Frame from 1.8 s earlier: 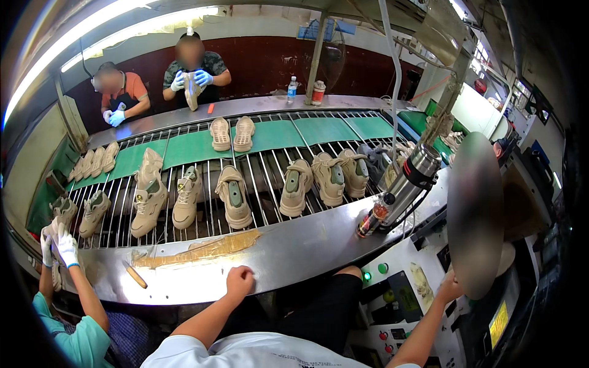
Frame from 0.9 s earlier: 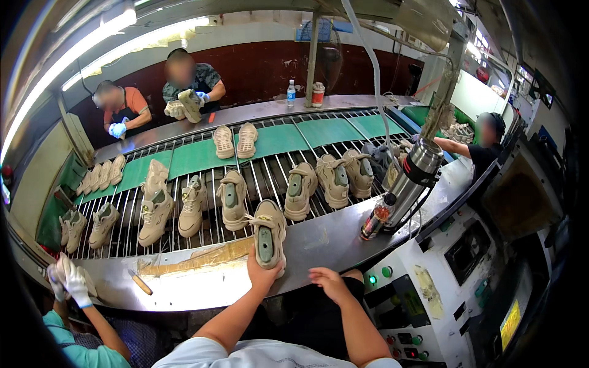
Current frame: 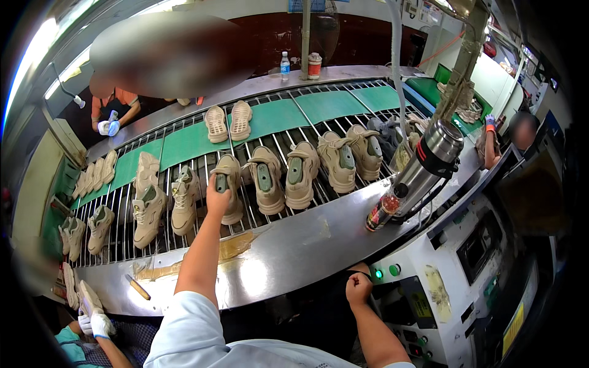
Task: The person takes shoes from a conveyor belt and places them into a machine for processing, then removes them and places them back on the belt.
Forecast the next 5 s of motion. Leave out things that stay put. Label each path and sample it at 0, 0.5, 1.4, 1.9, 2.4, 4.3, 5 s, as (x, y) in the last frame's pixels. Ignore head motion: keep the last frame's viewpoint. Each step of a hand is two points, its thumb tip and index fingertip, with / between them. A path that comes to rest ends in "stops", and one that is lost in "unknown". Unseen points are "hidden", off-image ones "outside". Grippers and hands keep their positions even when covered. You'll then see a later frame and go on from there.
beige sneaker on green last: (146, 172) (146, 172) (154, 165) (175, 238) (368, 302) (482, 247) hidden
left hand: (229, 191)/(214, 175) (217, 179)/(207, 169) (155, 170)/(151, 161) (152, 262)/(169, 242) (320, 314)/(339, 309) (365, 280)/(371, 278) (270, 288)/(277, 288)
right hand: (353, 278)/(352, 279) (363, 283)/(361, 283) (367, 286)/(367, 287) (330, 298)/(332, 292) (363, 322)/(362, 298) (498, 326)/(511, 327) (486, 346)/(494, 352)

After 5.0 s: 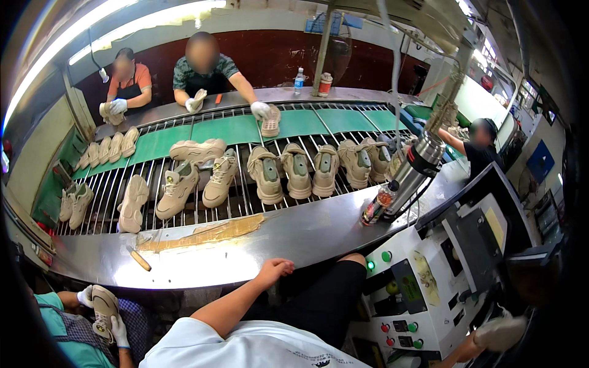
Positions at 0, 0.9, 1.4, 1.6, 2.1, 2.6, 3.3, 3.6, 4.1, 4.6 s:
beige sneaker on green last: (501, 333) (255, 252) (228, 247) (234, 243) (232, 243) (236, 229) (237, 183) (238, 183) (226, 185) (227, 178)
left hand: (286, 263)/(292, 264) (224, 278)/(224, 241) (242, 281)/(217, 250) (244, 276)/(221, 245) (245, 277)/(216, 249) (249, 256)/(222, 233) (242, 196)/(228, 189) (242, 196)/(228, 186) (230, 200)/(216, 195) (229, 194)/(219, 185)
right hand: (482, 329)/(490, 335) (264, 287)/(263, 271) (294, 299)/(296, 285) (315, 298)/(317, 289) (332, 292)/(331, 290) stops

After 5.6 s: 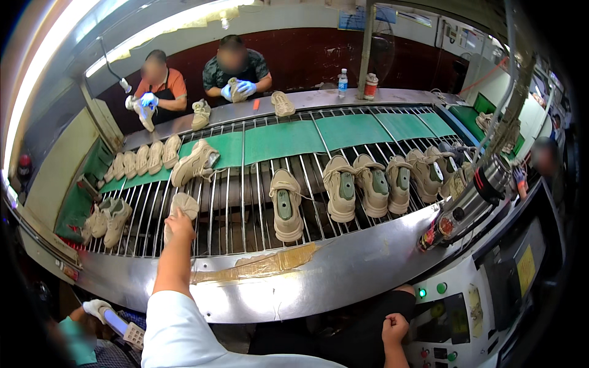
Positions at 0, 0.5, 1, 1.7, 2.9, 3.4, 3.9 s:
beige sneaker on green last: (181, 216) (236, 272) hidden hidden hidden hidden hidden
left hand: (192, 235)/(181, 213) (205, 277)/(226, 269) (432, 331)/(441, 325) (399, 340)/(399, 340) outside (372, 308)/(369, 307) (274, 287)/(276, 291)
right hand: (389, 320)/(389, 320) (374, 324)/(374, 320) (487, 357)/(497, 323) unknown

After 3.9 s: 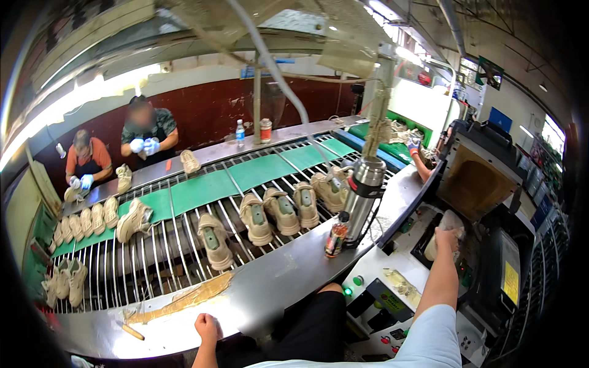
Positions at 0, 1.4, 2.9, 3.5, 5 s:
beige sneaker on green last: (445, 236) (174, 299) (193, 249) stops
beige sneaker on green last: (133, 221) (133, 221) (134, 228) (205, 335) (439, 240)
left hand: (207, 315)/(210, 319) (181, 317)/(165, 303) (130, 242)/(127, 244) (168, 349)/(146, 338) (227, 312)/(228, 314)
right hand: (436, 230)/(459, 228) (243, 343)/(240, 340) (313, 310)/(314, 310) (247, 332)/(227, 344) (440, 231)/(457, 228)

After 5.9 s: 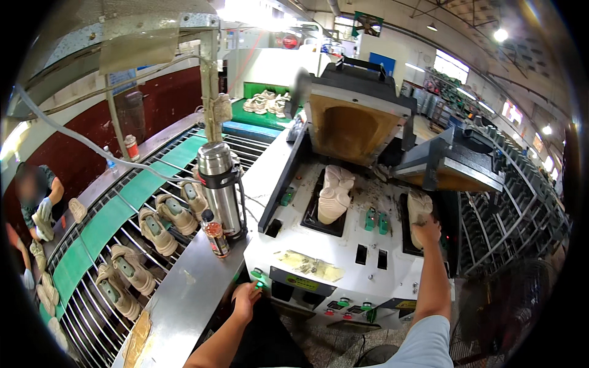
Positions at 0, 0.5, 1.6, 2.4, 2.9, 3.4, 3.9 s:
beige sneaker on green last: (421, 217) (435, 213) (133, 362) (114, 300) stops
beige sneaker on green last: hidden hidden hidden hidden hidden (64, 323) (273, 291)
left hand: (249, 286)/(255, 283) (185, 329)/(189, 330) outside (113, 322)/(97, 317) unknown
right hand: (414, 228)/(429, 216) (429, 227)/(446, 216) (217, 345)/(212, 353) (268, 316)/(266, 317) (254, 316)/(250, 316) (241, 327)/(235, 320) (304, 310)/(254, 295)

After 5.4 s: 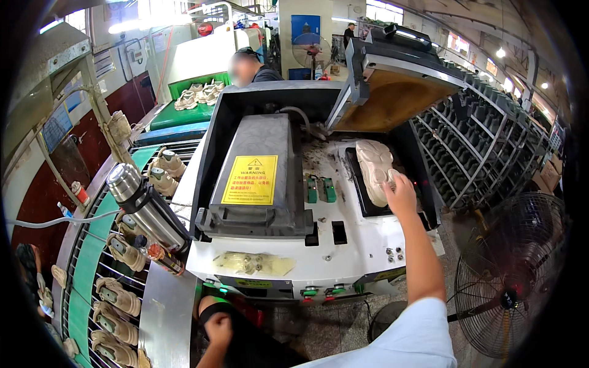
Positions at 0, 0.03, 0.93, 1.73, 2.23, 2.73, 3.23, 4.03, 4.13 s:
left hand: (227, 320)/(230, 319) (241, 317)/(244, 315) (172, 355)/(164, 351) unknown
right hand: (387, 185)/(394, 176) (392, 192)/(398, 184) (325, 316)/(326, 320) (222, 329)/(224, 328) (225, 327)/(227, 326) (227, 328)/(229, 328) (224, 329)/(225, 327) (222, 332)/(223, 331) (220, 333)/(222, 333)

